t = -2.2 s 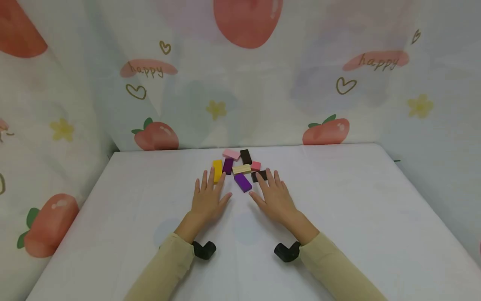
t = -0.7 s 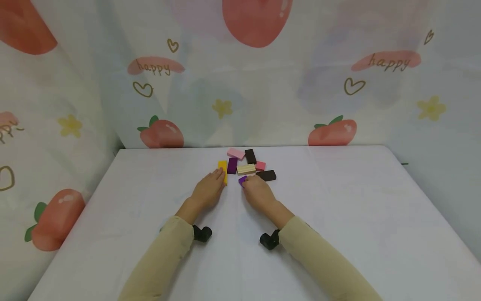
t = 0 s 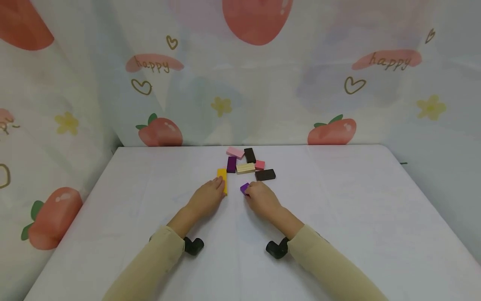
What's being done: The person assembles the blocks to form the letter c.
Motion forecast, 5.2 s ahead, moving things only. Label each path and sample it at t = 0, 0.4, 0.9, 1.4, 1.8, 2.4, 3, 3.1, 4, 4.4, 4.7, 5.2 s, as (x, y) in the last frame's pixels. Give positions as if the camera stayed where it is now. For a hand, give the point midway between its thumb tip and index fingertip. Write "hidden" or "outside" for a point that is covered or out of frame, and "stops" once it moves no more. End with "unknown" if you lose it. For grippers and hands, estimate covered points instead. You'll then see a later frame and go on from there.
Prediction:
yellow block: (222, 181) (224, 189) (227, 199) (229, 205) (230, 210) (231, 214) stops
bright violet block: (247, 190) (249, 196) (253, 204) (257, 212) (258, 216) (260, 221) (258, 230) (258, 230) (246, 242) (240, 244) stops
left hand: (234, 188) (235, 196) (237, 207) (239, 214) (240, 218) stops
right hand: (254, 196) (257, 202) (260, 210) (264, 217) (265, 222) (268, 228) (267, 236) (266, 236) (253, 248) (247, 250) (245, 250) (243, 250)

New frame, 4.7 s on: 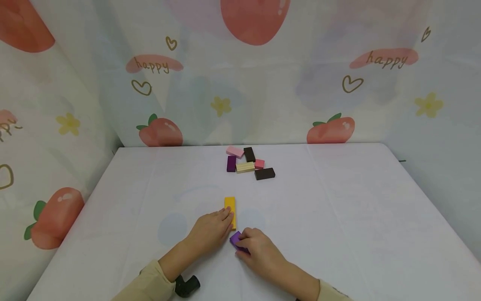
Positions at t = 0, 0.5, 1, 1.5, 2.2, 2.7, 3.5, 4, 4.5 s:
dark brown block: (265, 174) (265, 174) (265, 174) (265, 174) (265, 174) (265, 174) (262, 175) (258, 177) (250, 182)
right hand: (245, 248) (243, 247) (243, 246) (243, 245) (253, 209) (262, 184) (271, 176) (267, 179) (260, 183)

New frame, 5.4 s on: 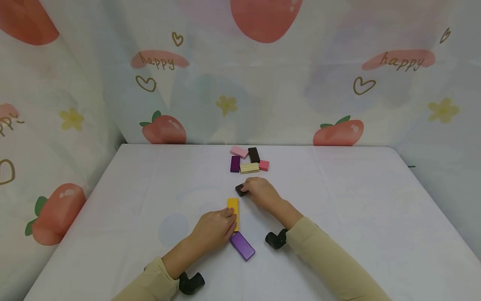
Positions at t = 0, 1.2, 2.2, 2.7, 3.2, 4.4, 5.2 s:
natural wood block: (250, 167) (250, 167) (250, 167) (250, 167) (245, 169) (261, 183) (264, 193)
left hand: (245, 220) (244, 219) (244, 219) (244, 218) (244, 218) (249, 230) (254, 250)
right hand: (253, 190) (249, 191) (250, 191) (253, 180) (256, 172) (272, 187) (275, 196)

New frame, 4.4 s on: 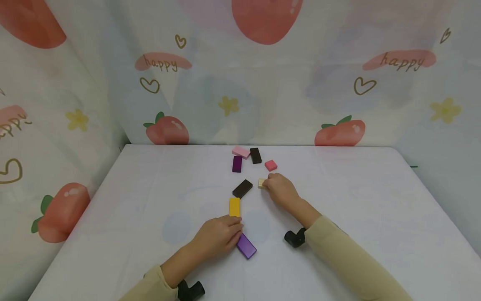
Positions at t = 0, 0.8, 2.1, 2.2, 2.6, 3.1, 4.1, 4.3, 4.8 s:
natural wood block: (263, 183) (266, 193) (271, 219) (271, 220) (271, 230) (271, 241) (267, 255) stops
left hand: (251, 229) (256, 249) stops
right hand: (274, 187) (277, 196) (282, 224) (282, 225) (283, 235) (284, 245) (281, 260) (280, 261) (277, 261)

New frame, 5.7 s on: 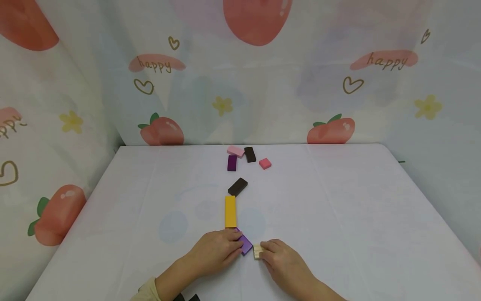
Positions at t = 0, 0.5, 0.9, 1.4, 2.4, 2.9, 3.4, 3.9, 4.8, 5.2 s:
right hand: (269, 256) (268, 256) (268, 258) (268, 258) (268, 258) (267, 255) (264, 227) (257, 192) (245, 169) (240, 168)

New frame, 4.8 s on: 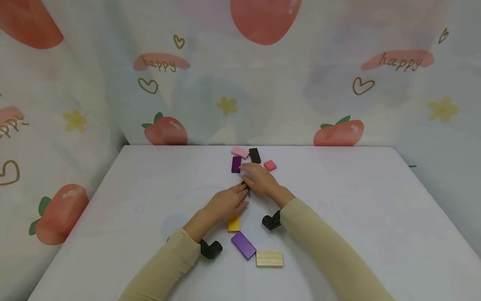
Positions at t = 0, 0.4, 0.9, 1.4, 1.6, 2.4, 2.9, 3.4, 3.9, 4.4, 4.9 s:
dark purple block: (236, 165) (236, 164) (247, 166) (253, 171) (255, 173) (257, 178) stops
right hand: (249, 171) (245, 170) (257, 171) (262, 176) (264, 178) (266, 181) stops

